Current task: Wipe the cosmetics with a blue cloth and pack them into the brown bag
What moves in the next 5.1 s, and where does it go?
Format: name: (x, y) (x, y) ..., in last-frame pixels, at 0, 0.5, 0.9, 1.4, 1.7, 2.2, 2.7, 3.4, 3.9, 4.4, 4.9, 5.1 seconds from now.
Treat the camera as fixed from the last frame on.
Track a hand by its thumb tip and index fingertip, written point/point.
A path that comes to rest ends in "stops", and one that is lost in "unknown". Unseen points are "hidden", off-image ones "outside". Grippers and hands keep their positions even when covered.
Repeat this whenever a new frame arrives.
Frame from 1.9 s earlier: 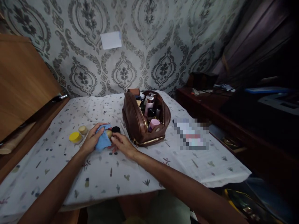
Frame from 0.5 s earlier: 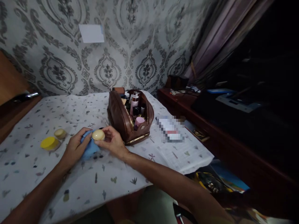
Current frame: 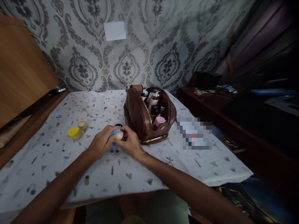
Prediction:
blue cloth: (114, 134) (108, 145) (109, 134) (110, 143) (109, 142) (110, 142) (108, 139) (111, 144) (127, 116) (128, 109) stops
small beige-lidded jar: (119, 135) (114, 135) (115, 134) (116, 137) (116, 135) (117, 136) (116, 139) (118, 132) (138, 103) (149, 85) (149, 92) (147, 94)
left hand: (115, 135)/(119, 130) (111, 128)/(109, 135) (112, 132)/(113, 128) (115, 131)/(115, 133) (114, 130)/(114, 130) (113, 133)/(115, 133) (112, 131)/(108, 139) (116, 127)/(114, 133) (133, 91)/(130, 102) (140, 95)/(143, 97) (138, 96)/(140, 99) (138, 95)/(140, 98)
right hand: (112, 139)/(118, 133) (112, 141)/(113, 131) (110, 140)/(114, 130) (113, 143)/(114, 135) (111, 140)/(116, 134) (109, 142)/(115, 136) (109, 148)/(113, 136) (112, 139)/(117, 128) (131, 110)/(134, 100) (146, 86)/(150, 84) (148, 93)/(149, 92) (146, 95)/(148, 95)

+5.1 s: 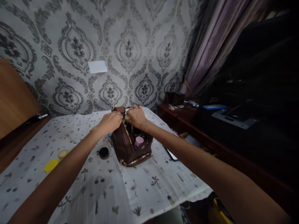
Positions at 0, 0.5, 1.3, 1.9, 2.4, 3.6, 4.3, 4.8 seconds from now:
blue cloth: (110, 134) (107, 141) (102, 152) (88, 149) (76, 146) (82, 159) (85, 166) (84, 163)
small beige-lidded jar: (63, 154) (63, 154) (63, 154) hidden hidden hidden (93, 159) (93, 158)
left hand: (119, 119)/(121, 121) (119, 119)/(122, 121) (105, 160)/(110, 151) (73, 147)/(76, 144) (74, 153)/(80, 150) (89, 150)/(90, 146) (89, 151)/(89, 156) (84, 148)/(87, 150)
right hand: (126, 118)/(128, 117) (127, 118)/(127, 117) (98, 162)/(94, 150) (100, 159)/(99, 148) (100, 162)/(98, 149) (96, 160)/(97, 146) (89, 169)/(89, 158) (87, 167)/(91, 156)

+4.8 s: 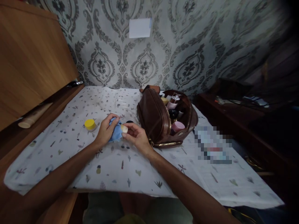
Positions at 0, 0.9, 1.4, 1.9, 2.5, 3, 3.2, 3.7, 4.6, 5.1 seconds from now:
left hand: (118, 118)/(119, 120) (120, 121)/(121, 124) (126, 130)/(128, 120) (125, 129)/(125, 124) (126, 131)/(127, 123) (127, 133)/(126, 123) (129, 137)/(128, 121) (126, 133)/(127, 122) (128, 135)/(128, 121) (128, 139)/(123, 120)
right hand: (121, 135)/(122, 126) (124, 134)/(125, 128) (131, 125)/(128, 125) (126, 130)/(128, 125) (131, 124)/(128, 130) (131, 124)/(129, 128) (131, 122)/(127, 133) (128, 126)/(127, 131) (129, 123)/(126, 132) (129, 123)/(123, 136)

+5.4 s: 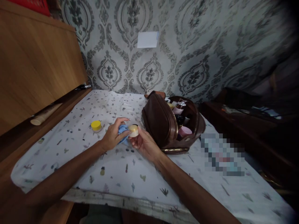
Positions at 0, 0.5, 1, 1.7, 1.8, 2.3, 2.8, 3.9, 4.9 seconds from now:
blue cloth: (123, 133) (124, 129) (125, 130) (130, 136) (132, 134) (175, 127) (165, 128) (164, 126) (162, 126)
small beige-lidded jar: (134, 131) (131, 129) (132, 132) (141, 126) (144, 125) (212, 108) (179, 116) hidden hidden
left hand: (131, 130)/(127, 120) (133, 134)/(130, 120) (130, 130)/(129, 120) (137, 124)/(134, 118) (140, 122)/(136, 116) (174, 130)/(186, 129) (164, 132)/(182, 130) (164, 132)/(179, 129) (162, 133)/(178, 129)
right hand: (138, 125)/(131, 131) (134, 130)/(133, 128) (134, 130)/(130, 129) (137, 129)/(141, 123) (140, 129)/(145, 122) (213, 111)/(213, 105) (178, 120)/(176, 115) (173, 114)/(169, 115) (172, 112)/(166, 114)

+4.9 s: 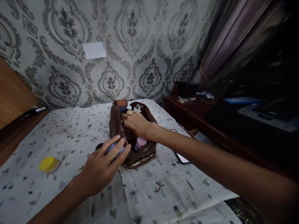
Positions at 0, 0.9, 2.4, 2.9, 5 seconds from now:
blue cloth: (114, 148) (91, 144) (88, 163) (86, 163) (88, 175)
jar with bright yellow lid: (49, 165) (49, 165) (96, 163) (94, 162) (97, 161)
left hand: (115, 155)/(129, 146) (97, 147)/(106, 137) (91, 158)/(96, 155) (92, 161)/(93, 155) (92, 165)/(93, 162)
right hand: (129, 123)/(127, 124) (143, 139)/(139, 138) (90, 174)/(88, 164) (89, 173)/(91, 162) (96, 156)/(94, 161)

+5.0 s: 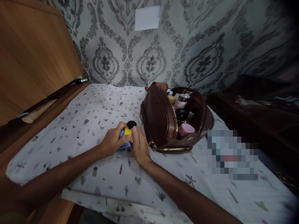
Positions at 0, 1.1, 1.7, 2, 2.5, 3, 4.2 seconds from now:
blue cloth: (123, 141) (120, 141) (119, 140) (119, 140) (117, 132) (121, 131) (121, 133)
jar with bright yellow lid: (128, 133) (129, 128) (130, 128) (130, 129) (129, 128) (128, 131) (134, 124)
left hand: (130, 133)/(127, 132) (128, 129)/(125, 127) (128, 131)/(126, 122) (128, 132)/(127, 121) (115, 114)/(120, 115) (130, 135)/(130, 124) (127, 133)/(128, 132)
right hand: (132, 127)/(128, 133) (134, 123)/(131, 123) (134, 121)/(130, 131) (134, 120)/(130, 132) (135, 120)/(129, 131) (132, 121)/(128, 132) (137, 119)/(130, 127)

